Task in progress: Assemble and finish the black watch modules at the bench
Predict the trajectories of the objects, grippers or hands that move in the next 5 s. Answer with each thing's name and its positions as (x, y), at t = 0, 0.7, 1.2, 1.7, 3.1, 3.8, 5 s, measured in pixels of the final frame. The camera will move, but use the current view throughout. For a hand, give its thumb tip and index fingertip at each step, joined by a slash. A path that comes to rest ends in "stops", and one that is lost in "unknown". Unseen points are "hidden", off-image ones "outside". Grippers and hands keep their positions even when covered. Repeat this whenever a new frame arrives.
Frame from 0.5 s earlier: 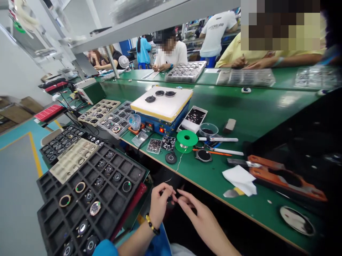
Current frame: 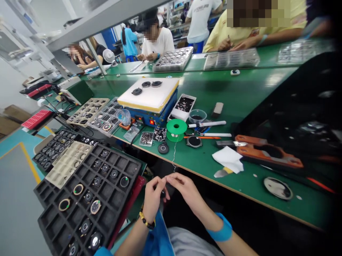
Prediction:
round black watch module with silver rim: (164, 192) (173, 201) (177, 197) stops
left hand: (166, 178)/(166, 191) (165, 184)/(172, 199) (170, 189)/(174, 198) (171, 190)/(175, 198) (170, 196)/(175, 198) stops
right hand: (167, 178)/(166, 182) (181, 197)/(184, 200) (185, 198)/(190, 202) (186, 198)/(189, 203) (184, 196)/(188, 202) (187, 195)/(189, 201) (184, 195)/(190, 202)

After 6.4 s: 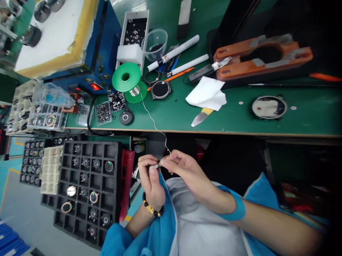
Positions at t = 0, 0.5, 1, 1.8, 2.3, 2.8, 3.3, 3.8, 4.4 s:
round black watch module with silver rim: (156, 165) (156, 165) (155, 166) (156, 166) (159, 165) (160, 166) (160, 169) (162, 178) (159, 171)
left hand: (150, 167)/(156, 166) (150, 168)/(156, 166) (147, 166)/(155, 166) (147, 165)/(156, 166) (151, 163)/(159, 165) (151, 164)/(160, 166) (152, 162)/(159, 167) (154, 167)/(165, 175) (164, 162)/(163, 171)
right hand: (161, 160)/(168, 164) (160, 160)/(167, 168) (161, 161)/(170, 164) (160, 164)/(170, 166) (165, 162)/(172, 164) (164, 160)/(171, 166) (164, 164)/(172, 167) (166, 168)/(172, 167) (172, 162)/(170, 163)

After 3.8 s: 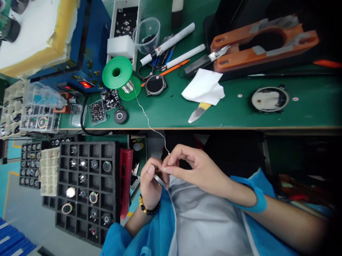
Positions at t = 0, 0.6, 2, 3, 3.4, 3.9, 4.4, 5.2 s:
round black watch module with silver rim: (159, 178) (157, 170) (156, 170) (158, 169) (159, 168) (162, 170) (164, 171) (166, 172)
left hand: (151, 166)/(163, 174) (161, 161)/(161, 170) (152, 164)/(154, 164) (153, 163)/(157, 163) (156, 164)/(159, 163) (157, 164)/(160, 164) (160, 165)/(163, 164) (162, 165)/(163, 164)
right hand: (163, 167)/(169, 166) (170, 160)/(167, 162) (169, 164)/(167, 168) (171, 165)/(169, 168) (171, 166)/(168, 168) (171, 166)/(170, 170) (174, 169)/(173, 171) (177, 168)/(176, 172)

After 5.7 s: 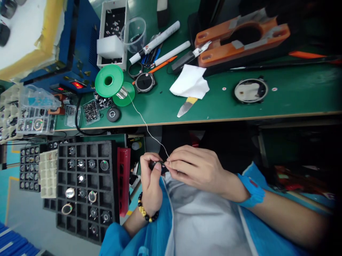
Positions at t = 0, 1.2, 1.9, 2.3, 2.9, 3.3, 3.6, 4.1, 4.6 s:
round black watch module with silver rim: (158, 166) (159, 169) (152, 160) (163, 163) (166, 166) (166, 167) (166, 166) (166, 167) (165, 169)
left hand: (155, 162)/(158, 161) (155, 165)/(157, 164) (154, 162)/(151, 155) (162, 165)/(161, 162) (164, 168)/(168, 166) (165, 168)/(167, 165) (166, 167)/(167, 164) (166, 167)/(165, 165) (165, 167)/(162, 167)
right hand: (169, 164)/(169, 167) (167, 163)/(168, 168) (173, 151)/(175, 145) (175, 165)/(172, 164) (180, 165)/(177, 168) (181, 164)/(178, 167) (182, 164)/(179, 168) (185, 163)/(182, 168) (183, 168)/(182, 172)

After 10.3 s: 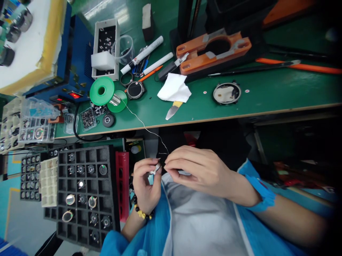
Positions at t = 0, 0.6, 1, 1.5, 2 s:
left hand: (157, 169)/(154, 168) (156, 172)/(150, 165) (156, 175)/(148, 169) (155, 175)/(147, 171) (156, 167)/(156, 161)
right hand: (170, 167)/(167, 170) (181, 158)/(172, 162) (173, 164)/(168, 160) (169, 164)/(167, 167) (173, 165)/(168, 158)

